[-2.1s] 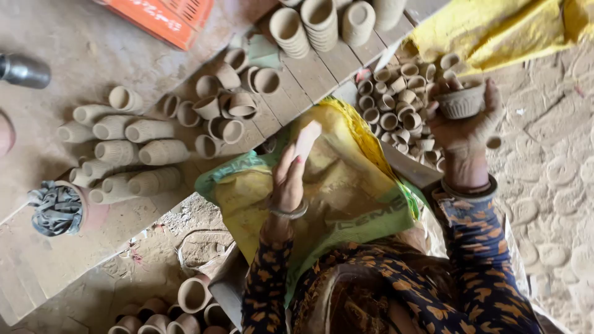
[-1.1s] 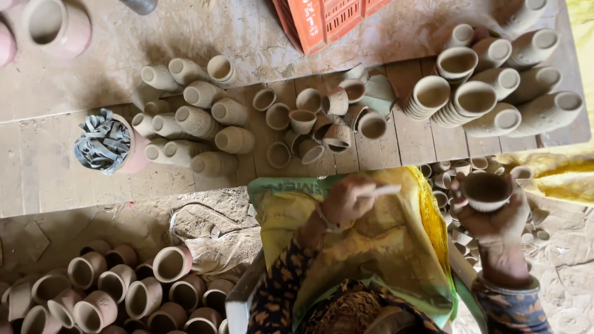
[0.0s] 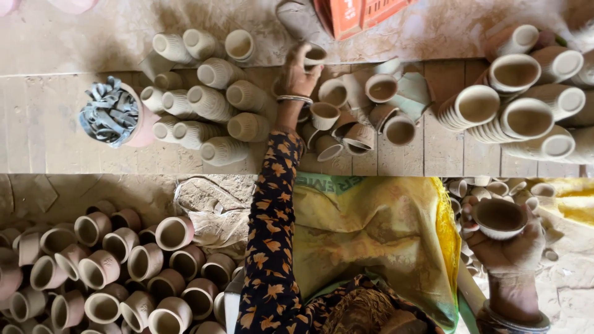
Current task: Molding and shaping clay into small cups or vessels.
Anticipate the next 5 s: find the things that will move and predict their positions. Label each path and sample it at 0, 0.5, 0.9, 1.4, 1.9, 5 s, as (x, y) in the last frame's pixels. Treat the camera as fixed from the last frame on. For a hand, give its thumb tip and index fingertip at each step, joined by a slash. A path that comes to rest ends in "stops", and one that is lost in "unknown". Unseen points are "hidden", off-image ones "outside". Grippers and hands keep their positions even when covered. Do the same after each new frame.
patterned clay bowl: (499, 218) (488, 227) (504, 232) (499, 227) (506, 240) (510, 261)
orange plastic crate: (362, 14) outside outside outside (475, 1) outside
small clay cup: (314, 57) (311, 94) stops
left hand: (321, 64)/(307, 43) outside outside (390, 80)/(386, 84) (388, 75)/(389, 54) outside
right hand: (532, 208)/(495, 199) (520, 215)/(485, 206) (539, 220)/(501, 207) (535, 215)/(514, 203) (537, 225)/(511, 216) (547, 250)/(498, 235)

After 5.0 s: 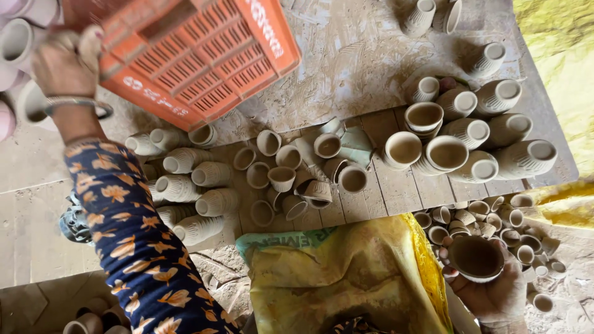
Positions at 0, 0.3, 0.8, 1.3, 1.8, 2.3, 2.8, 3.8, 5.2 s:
patterned clay bowl: (475, 259) (471, 256) (473, 249) (474, 260) (478, 268) (482, 277) (471, 256) hidden hidden
orange plastic crate: (186, 51) (202, 66) (230, 64) (220, 47) (200, 13) (200, 13) (200, 13) (200, 13) hidden
broad brown sandpaper sheet: hidden hidden hidden hidden outside (329, 49) (335, 63) (442, 311) hidden
left hand: (93, 44)/(83, 57) (126, 53)/(112, 59) (149, 49)/(147, 51) unknown
right hand: (502, 242)/(459, 237) (496, 240)/(460, 233) (497, 233)/(471, 226) (527, 228)/(494, 222) (580, 238)/(537, 227) (559, 240)/(506, 228) (507, 243)/(468, 233) (454, 291)/(430, 266) (417, 304)/(410, 282)

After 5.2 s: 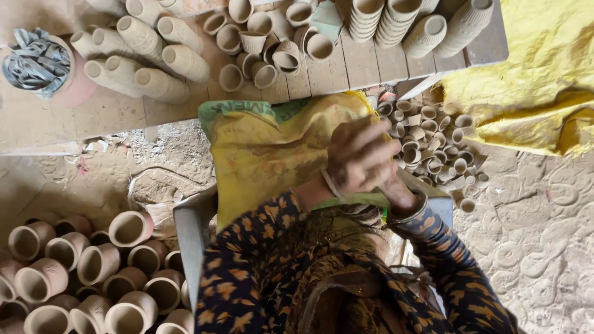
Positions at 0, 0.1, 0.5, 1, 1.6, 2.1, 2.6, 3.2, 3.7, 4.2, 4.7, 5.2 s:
patterned clay bowl: hidden hidden hidden hidden (388, 139) (400, 136) (390, 132) (404, 125) (397, 137) (388, 138) (391, 139) (395, 139)
broad brown sandpaper sheet: hidden hidden hidden hidden (341, 134) (368, 126) (363, 139) (366, 136) (370, 144) (378, 148) (387, 137) (394, 137)
left hand: (388, 169)/(392, 145) (378, 135)/(379, 118) (385, 167)/(392, 139) (394, 149)/(396, 115) (319, 108)/(338, 98) (378, 157)/(381, 121) (410, 184)/(420, 146) (361, 158)/(363, 118) (402, 194)/(412, 155) (411, 193)/(427, 158) (414, 184)/(431, 148) (421, 186)/(435, 146)
right hand: (367, 141)/(362, 131) (363, 141)/(359, 133) (361, 142)/(359, 132) (367, 142)/(363, 138) (418, 116)/(380, 114) (426, 113)/(390, 113) (404, 132)/(388, 125) (431, 107)/(392, 116) (417, 122)/(393, 119) (413, 119)/(393, 117) (400, 140)/(395, 125) (416, 159)/(420, 133)

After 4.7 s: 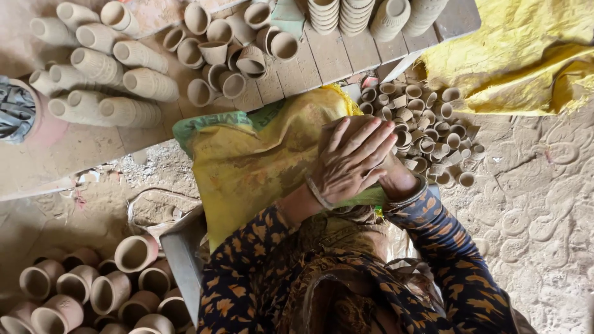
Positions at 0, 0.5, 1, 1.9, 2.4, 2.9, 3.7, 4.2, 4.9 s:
patterned clay bowl: (361, 134) (363, 135) (365, 136) (361, 129) (349, 129) (352, 140) (366, 147) (360, 145) (358, 133)
broad brown sandpaper sheet: (351, 135) (357, 134) (337, 110) (341, 143) (335, 143) (330, 146) (320, 154) (349, 162) (354, 155)
left hand: (385, 176)/(393, 139) (392, 177)/(396, 137) (332, 128)/(340, 85) (391, 178)/(397, 137) (381, 167)/(387, 131) (327, 157)/(341, 120) (357, 190)/(347, 150) (385, 201)/(379, 160) (388, 184)/(380, 151)
right hand: (377, 132)/(370, 119) (387, 150)/(386, 125) (381, 111)/(357, 106) (334, 120)/(310, 115) (353, 123)/(329, 117) (364, 120)/(339, 121) (378, 122)/(350, 124) (387, 125)/(359, 125) (392, 173)/(373, 162)

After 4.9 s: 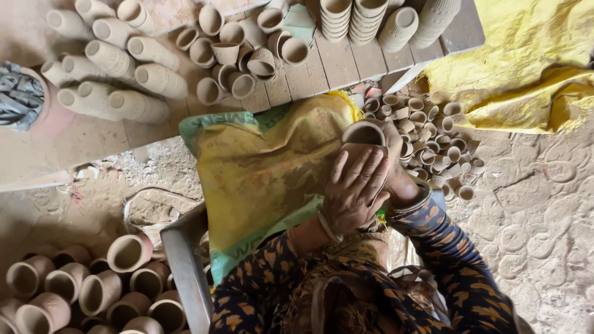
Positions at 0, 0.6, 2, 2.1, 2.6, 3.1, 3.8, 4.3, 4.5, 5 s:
patterned clay bowl: (363, 138) (360, 136) (369, 178) (373, 175) (353, 180) (353, 190) (356, 207) (329, 197) (333, 185) (337, 219)
broad brown sandpaper sheet: (360, 157) (349, 146) (299, 217) (301, 218) (293, 220) (308, 229) (340, 228) (303, 200) (323, 206) (327, 223)
left hand: (392, 188)/(386, 153) (389, 175)/(382, 143) (270, 225)/(293, 193) (270, 223)/(296, 193) (271, 229)/(291, 192) (301, 245)/(306, 205) (345, 240)/(326, 200) (305, 209)/(291, 176) (349, 221)/(337, 207) (330, 229)/(333, 211)
right hand: (396, 179)/(376, 168) (358, 149)/(355, 131) (385, 158)/(350, 167) (389, 159)/(350, 173) (373, 166)/(341, 168) (365, 174)/(335, 177) (352, 223)/(339, 201) (350, 182)/(324, 176) (354, 171)/(325, 171) (353, 219)/(337, 190)

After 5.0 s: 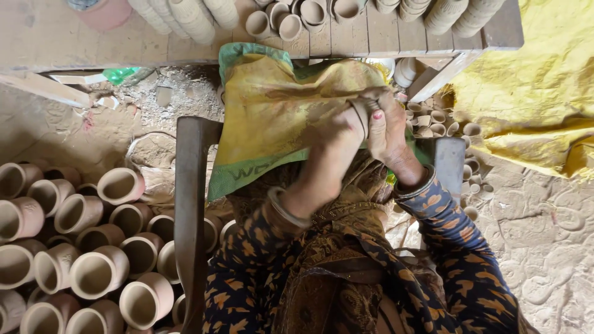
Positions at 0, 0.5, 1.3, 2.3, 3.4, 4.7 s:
patterned clay bowl: (362, 116) (370, 116) (348, 114) (361, 117) (393, 122) (368, 122)
broad brown sandpaper sheet: (351, 121) (369, 135) (343, 121) (351, 127) (350, 116) (358, 99)
left hand: (353, 125)/(359, 110) (381, 150)/(381, 124) (363, 130)/(366, 112) (369, 134)/(369, 129) (354, 143)/(353, 94) (370, 104)/(377, 90)
right hand: (383, 104)/(367, 93) (386, 104)/(367, 101) (369, 93)/(349, 106) (375, 102)/(359, 105) (376, 126)/(394, 102) (369, 133)/(358, 125)

